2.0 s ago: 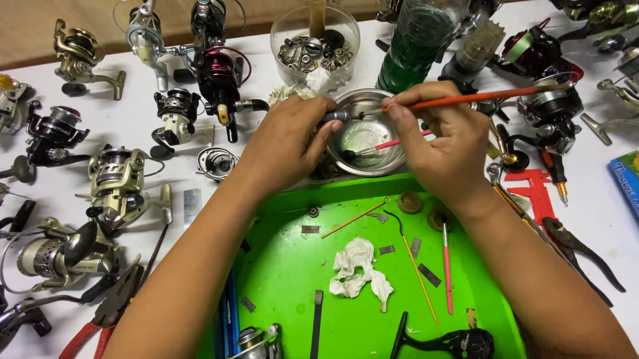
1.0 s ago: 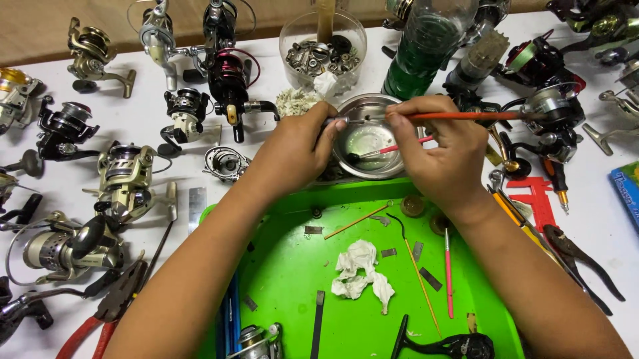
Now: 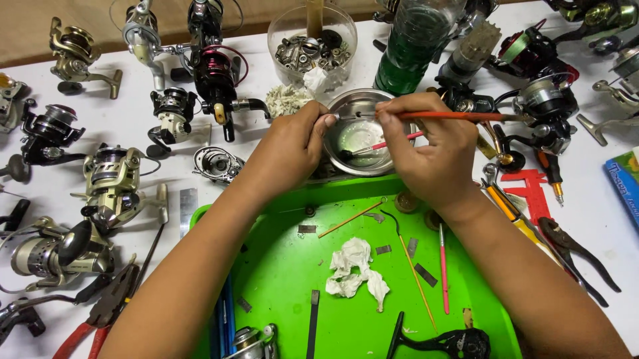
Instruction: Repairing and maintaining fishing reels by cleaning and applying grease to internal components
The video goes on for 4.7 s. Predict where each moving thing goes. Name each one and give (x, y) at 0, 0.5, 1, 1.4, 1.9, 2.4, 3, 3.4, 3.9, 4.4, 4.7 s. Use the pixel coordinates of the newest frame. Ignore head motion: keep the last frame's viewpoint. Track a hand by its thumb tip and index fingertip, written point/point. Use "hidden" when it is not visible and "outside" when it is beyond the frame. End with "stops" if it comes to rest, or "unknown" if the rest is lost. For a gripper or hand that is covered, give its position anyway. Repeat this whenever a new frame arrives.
orange paintbrush: (445, 115) (455, 100) (462, 95) (456, 96) (449, 98) (444, 101) (394, 118) (385, 121) (445, 121) (448, 114) (457, 112)
metal reel crank handle: (329, 118) (324, 110) (333, 122) (337, 128) (334, 129) (331, 127) (315, 106) (316, 111) stops
left hand: (329, 121)/(328, 124) (326, 114)/(328, 114) (334, 133)/(335, 118) (330, 140)/(335, 125) (327, 138)/(332, 127) (327, 139)/(325, 128) (316, 117)/(315, 98) (323, 121)/(322, 104) (326, 126)/(325, 106) (327, 124)/(326, 109) (323, 118)/(325, 107)
right hand: (383, 109)/(386, 115) (400, 104)/(405, 104) (401, 100)/(403, 99) (395, 104)/(398, 105) (390, 108)/(394, 108) (391, 106)/(394, 109) (371, 129)/(367, 125) (368, 139)/(365, 134) (378, 119)/(384, 112) (381, 115)/(387, 114) (398, 107)/(403, 107)

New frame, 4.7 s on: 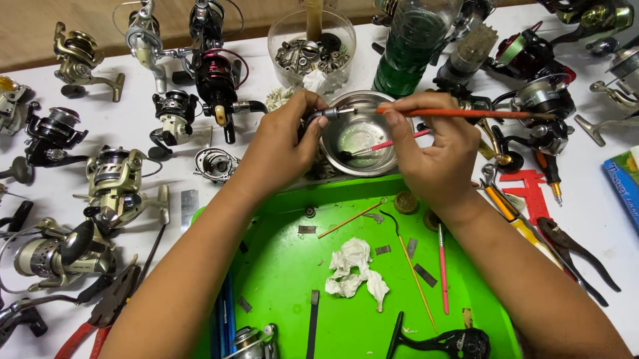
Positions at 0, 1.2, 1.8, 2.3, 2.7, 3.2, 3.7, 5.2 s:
orange paintbrush: (454, 113) (449, 126) (446, 127) (440, 136) (404, 116) (379, 145) (368, 152) (378, 152)
metal reel crank handle: (318, 116) (330, 122) (334, 127) (323, 131) (322, 124) (331, 136) (332, 137) (339, 126)
left hand: (323, 120)/(325, 108) (322, 121)/(331, 122) (328, 127)/(340, 135) (328, 137)/(326, 124) (323, 133)/(325, 115) (332, 144)/(336, 130) (335, 147)/(339, 134) (336, 133)/(343, 113)
right hand: (397, 108)/(401, 108) (382, 116)/(393, 115) (379, 118)/(389, 117) (375, 127)/(384, 124) (373, 124)/(368, 123) (358, 137)/(349, 126) (354, 141)/(352, 124) (365, 131)/(362, 119)

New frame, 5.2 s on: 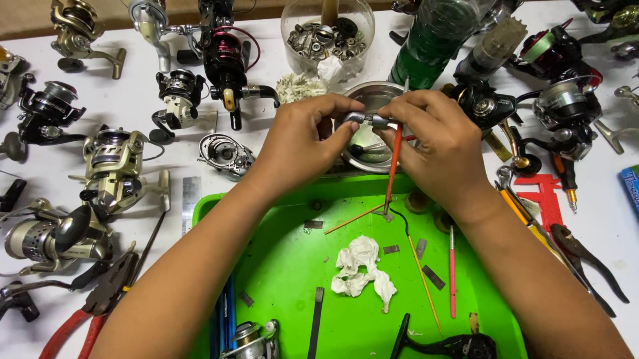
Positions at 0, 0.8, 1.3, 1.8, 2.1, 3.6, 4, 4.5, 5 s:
orange paintbrush: (396, 148) (420, 110) (403, 116) (484, 109) (491, 127) (406, 114) (445, 95) (460, 115) (462, 114)
left hand: (353, 125)/(362, 104) (346, 114)/(352, 94) (349, 113)/(363, 94) (345, 116)/(359, 96) (349, 120)/(360, 101) (345, 122)/(359, 99) (347, 117)/(354, 100) (347, 114)/(355, 102) (348, 116)/(356, 106)
right hand: (384, 125)/(383, 112) (395, 110)/(386, 110) (386, 129)/(381, 119) (420, 100)/(422, 97) (419, 117)/(425, 110) (383, 132)/(384, 124) (407, 100)/(404, 101) (399, 108)/(401, 105) (403, 104)/(404, 103)

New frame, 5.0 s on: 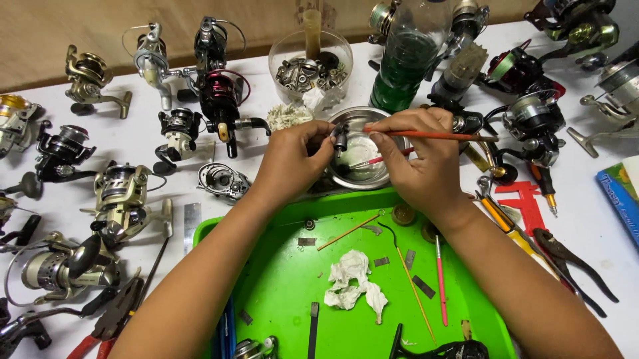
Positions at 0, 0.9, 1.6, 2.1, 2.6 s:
orange paintbrush: (423, 135) (420, 136) (422, 131) (417, 136) (430, 122)
right hand: (372, 129)/(372, 128) (371, 129)/(373, 128) (374, 129)/(378, 127) (367, 136)/(372, 134) (382, 125)/(387, 125)

